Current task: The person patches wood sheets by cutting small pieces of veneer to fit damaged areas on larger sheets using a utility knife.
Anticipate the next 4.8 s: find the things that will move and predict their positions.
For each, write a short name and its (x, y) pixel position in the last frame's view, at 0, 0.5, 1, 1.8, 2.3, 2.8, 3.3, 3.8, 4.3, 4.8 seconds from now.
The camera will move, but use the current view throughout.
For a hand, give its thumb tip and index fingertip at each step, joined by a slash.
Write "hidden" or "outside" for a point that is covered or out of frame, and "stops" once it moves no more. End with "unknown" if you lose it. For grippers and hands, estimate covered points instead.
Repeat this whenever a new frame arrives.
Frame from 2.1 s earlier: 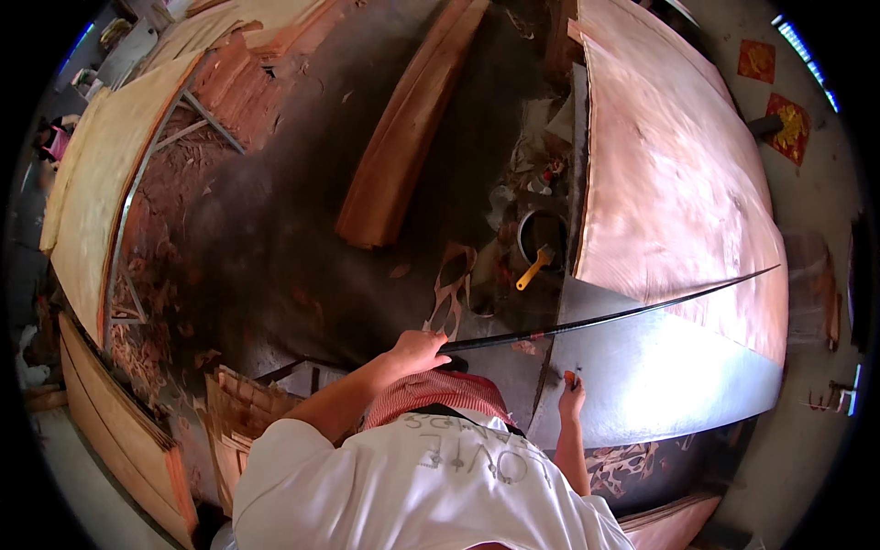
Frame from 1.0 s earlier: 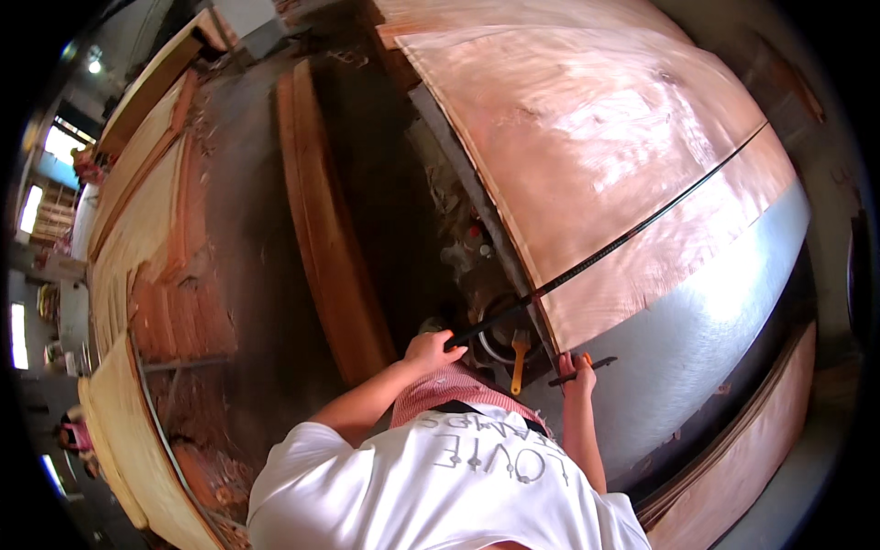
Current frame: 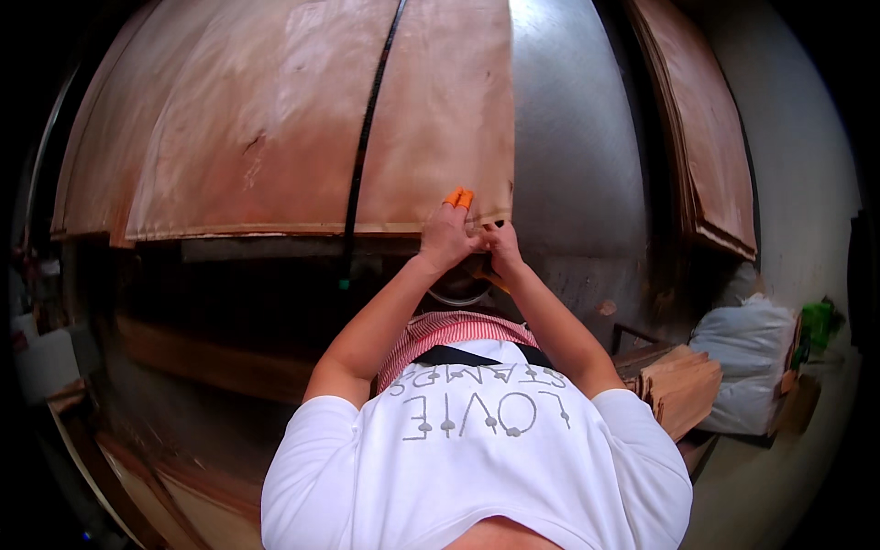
long black rod: (370, 110) (370, 110) (370, 110) (374, 255) (580, 251) (627, 339) (639, 313) (648, 291) (656, 271) (670, 271)
black utility knife: (496, 225) (518, 254) (524, 229) (412, 201) (595, 191) (635, 290) (658, 224) (610, 234) (641, 284) (646, 288)
large knotted veneer sheet: (371, 96) (390, 108) (371, 114) (309, 76) (341, 70) (439, 75) (483, 76) (483, 104) (547, 118) (576, 95)
left hand: (480, 229)/(465, 196) (279, 182)/(282, 187) (246, 215)/(255, 221) (395, 277)/(383, 272) (288, 287)/(308, 272) (282, 289)/(286, 287) (372, 221)/(376, 226) (384, 235)/(390, 236) (526, 255)/(521, 237) (568, 257)/(556, 223)
right hand: (482, 219)/(479, 212) (511, 244)/(509, 239) (508, 229)/(507, 233) (405, 212)/(406, 213) (569, 205)/(571, 211) (625, 292)/(631, 287) (654, 234)/(660, 231) (596, 240)/(611, 238) (634, 283)/(637, 281) (643, 287)/(647, 284)

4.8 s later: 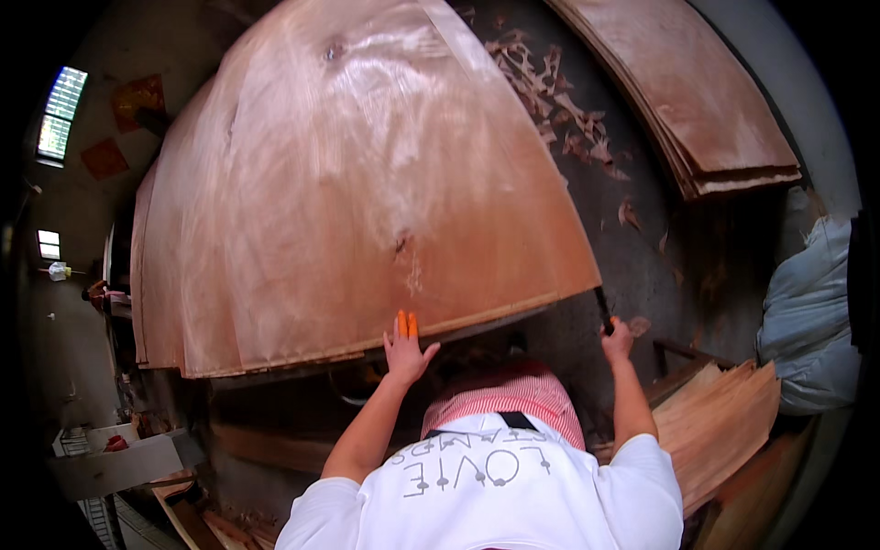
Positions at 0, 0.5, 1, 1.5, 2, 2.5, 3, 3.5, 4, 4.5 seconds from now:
long black rod: (604, 308) (526, 164) (503, 139) (394, 162) (298, 216) (265, 254) (331, 141) stops
black utility knife: (609, 326) (591, 341) (591, 341) (509, 328) (393, 333) (484, 371) (600, 417) (686, 445) (670, 396) (713, 333)
large knotted veneer sheet: (385, 172) (365, 155) (338, 183) stops
rectangular veneer strip: hidden hidden hidden hidden hidden hidden (711, 454) (721, 450) (716, 357) (676, 252)
left hand: (437, 345)/(411, 317) (440, 346)/(413, 317) (408, 328)/(379, 310) (414, 345)/(403, 326) (397, 353)/(417, 358) (322, 370)/(324, 369) (409, 363)/(407, 343) (505, 343)/(514, 328) (557, 326)/(560, 313) (630, 256)/(638, 257)
right hand: (603, 326)/(611, 320) (583, 343)/(590, 339) (579, 343)/(589, 339) (494, 330)/(504, 326) (394, 342)/(401, 331) (480, 381)/(483, 375) (644, 398)/(659, 395) (679, 450)/(686, 453) (663, 403)/(667, 387) (699, 339)/(696, 328)

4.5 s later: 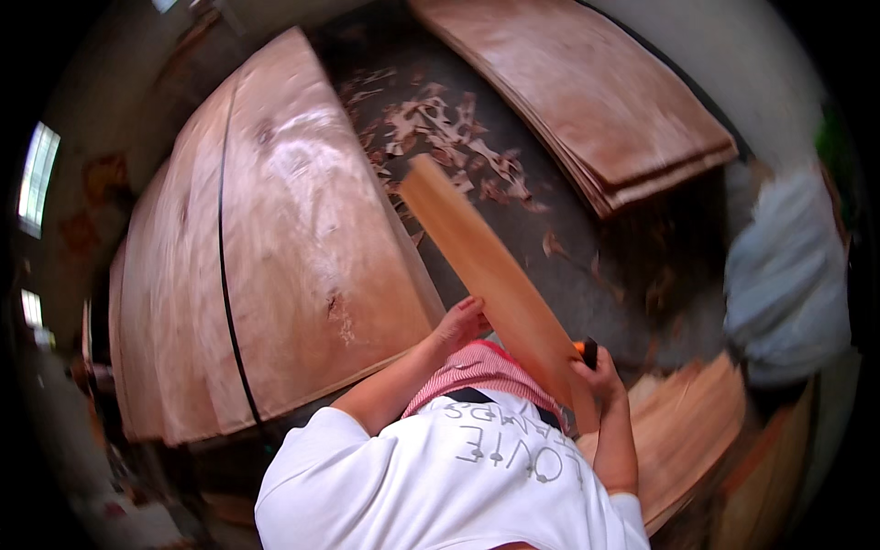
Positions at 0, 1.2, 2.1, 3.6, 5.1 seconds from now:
black utility knife: (590, 355) (495, 172) (369, 240) (308, 200) (336, 350)
rectangular veneer strip: (502, 289) (381, 286) (275, 461) (354, 289) (355, 283)
left hand: (477, 301)/(492, 298) (387, 301)/(391, 299) (265, 461)/(265, 462) (340, 365)/(332, 371) (340, 371)/(326, 384)
right hand: (572, 364)/(569, 354) (502, 184)/(495, 188) (376, 245)/(377, 251) (310, 214)/(314, 208) (339, 332)/(336, 346)

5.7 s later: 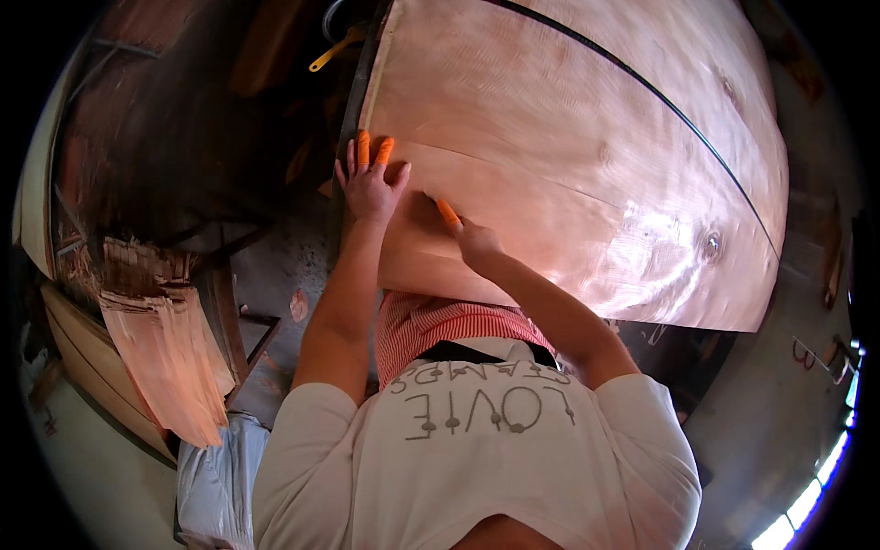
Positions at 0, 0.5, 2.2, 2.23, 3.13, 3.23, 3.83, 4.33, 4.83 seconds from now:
black utility knife: (443, 209) (545, 196) (520, 230) (519, 230) (555, 192) (560, 191) (568, 227) (586, 219) (605, 212)
rectangular veneer strip: (492, 217) (492, 217) (492, 217) (492, 217) (506, 226) (507, 225) (511, 235) (518, 228) (527, 225)
left hand: (403, 167)/(390, 143) (404, 168)/(389, 146) (430, 180)/(427, 150) (429, 180)/(427, 150) (424, 176)/(422, 149) (424, 175)/(423, 149) (419, 166)/(383, 131) (412, 170)/(383, 129) (412, 168)/(376, 131)
right hand: (465, 236)/(449, 207) (573, 192)/(534, 196) (526, 257)/(527, 247) (526, 259)/(526, 248) (558, 196)/(561, 185) (564, 198)/(565, 191) (584, 238)/(580, 226) (599, 227)/(595, 215) (622, 219)/(618, 205)

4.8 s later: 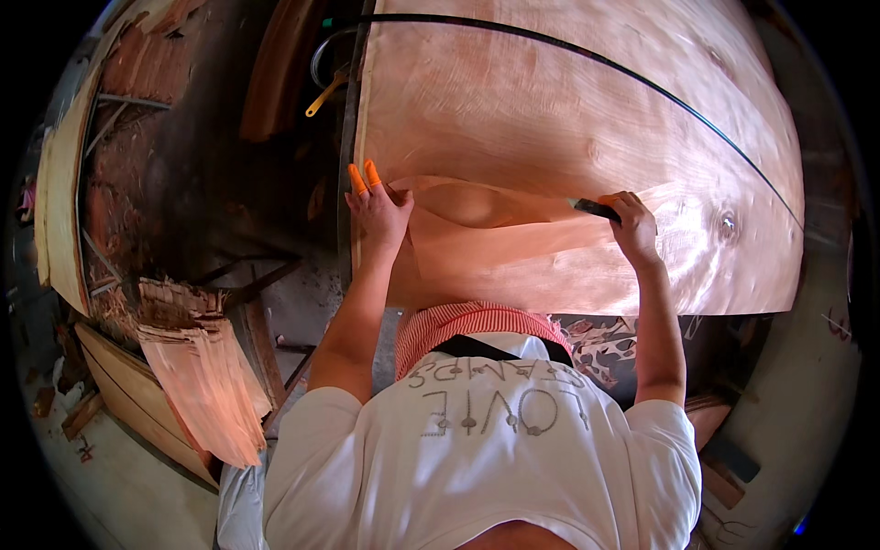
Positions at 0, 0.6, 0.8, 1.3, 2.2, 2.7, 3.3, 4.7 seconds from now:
black utility knife: (597, 209) (571, 211) (533, 217) (526, 221) (684, 283) (721, 322) (790, 329) (812, 341)
rectangular veneer strip: (533, 234) (642, 163) stops
left hand: (409, 193)/(369, 164) (410, 194)/(374, 164) (409, 193)/(378, 164) (483, 251)/(494, 220) (482, 254)/(484, 215) (480, 232)/(472, 202) (488, 234)/(465, 205) (521, 249)/(490, 226)
right hand: (615, 214)/(608, 201) (567, 213)/(559, 208) (527, 222)/(521, 211) (520, 226)/(516, 215) (677, 280)/(675, 272) (721, 315)/(719, 308) (797, 325)/(795, 321) (827, 327)/(827, 320)

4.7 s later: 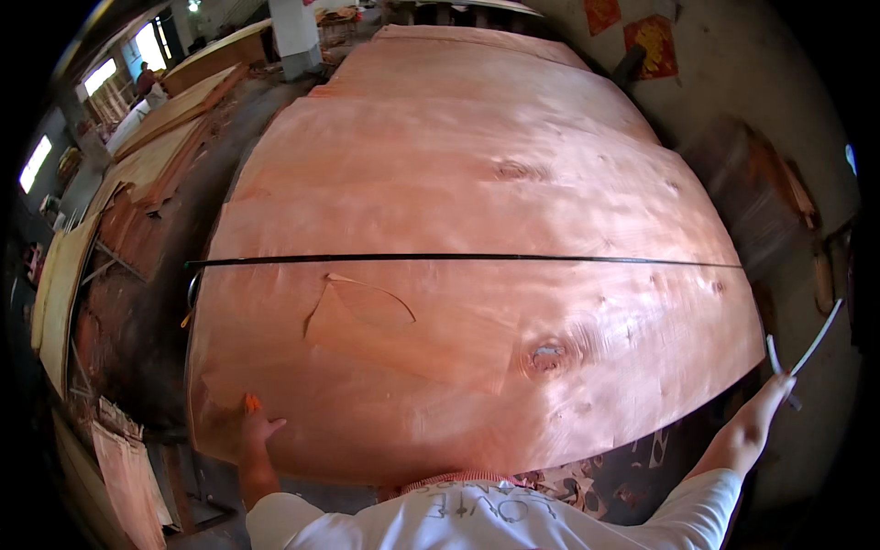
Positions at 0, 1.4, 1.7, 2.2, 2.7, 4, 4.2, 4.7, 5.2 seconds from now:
black utility knife: (785, 390) hidden hidden outside (291, 473) (323, 424) (326, 428) (262, 397) (256, 381)
white tape strip: (811, 346) hidden hidden outside (255, 453) (294, 421) (290, 428) (240, 390) (233, 367)
left hand: (283, 421)/(262, 403) (282, 414)/(266, 391) (285, 416)/(267, 390) (287, 417)/(271, 386) (268, 425)/(268, 402) (272, 426)/(281, 405) (272, 424)/(278, 404) (245, 405)/(242, 383) (243, 404)/(238, 381)
right hand: (800, 354)/(797, 346) (578, 509)/(577, 483) (545, 542)/(542, 518) outside (285, 468)/(284, 469) (313, 430)/(316, 432) (313, 432)/(318, 436) (252, 394)/(255, 400) (245, 378)/(248, 383)

